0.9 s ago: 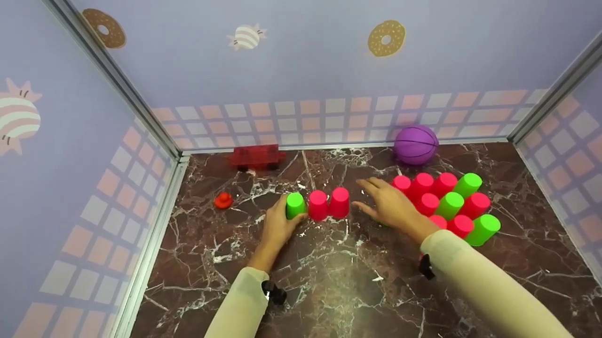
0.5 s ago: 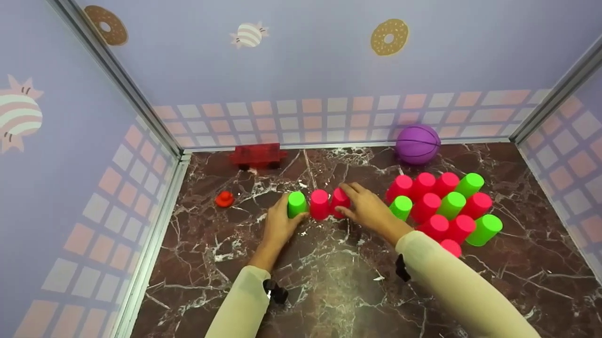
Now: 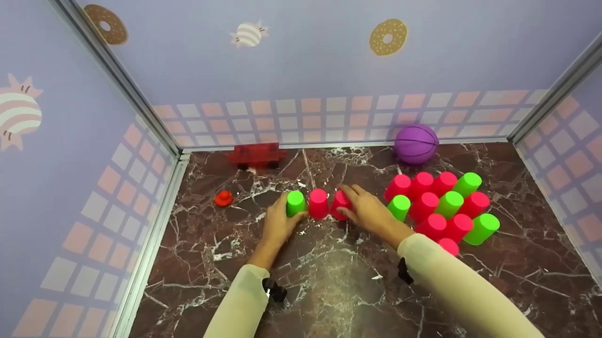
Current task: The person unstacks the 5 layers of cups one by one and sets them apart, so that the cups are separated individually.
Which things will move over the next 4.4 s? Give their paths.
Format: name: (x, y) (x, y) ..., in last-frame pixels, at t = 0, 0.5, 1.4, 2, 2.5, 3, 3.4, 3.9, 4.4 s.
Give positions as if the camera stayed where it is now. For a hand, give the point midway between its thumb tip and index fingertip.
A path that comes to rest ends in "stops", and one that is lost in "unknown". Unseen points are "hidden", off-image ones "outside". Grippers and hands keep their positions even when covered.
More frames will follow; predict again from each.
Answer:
red plastic cup: (340, 204) (376, 227) (402, 234) stops
red plastic cup: (318, 204) (318, 204) (318, 204) (318, 204) (318, 204) (317, 203) (319, 205) (353, 188) (367, 184)
right hand: (335, 194) (371, 215) (397, 222) (396, 217) (348, 195) (312, 191) (312, 193) (348, 175) (362, 170)

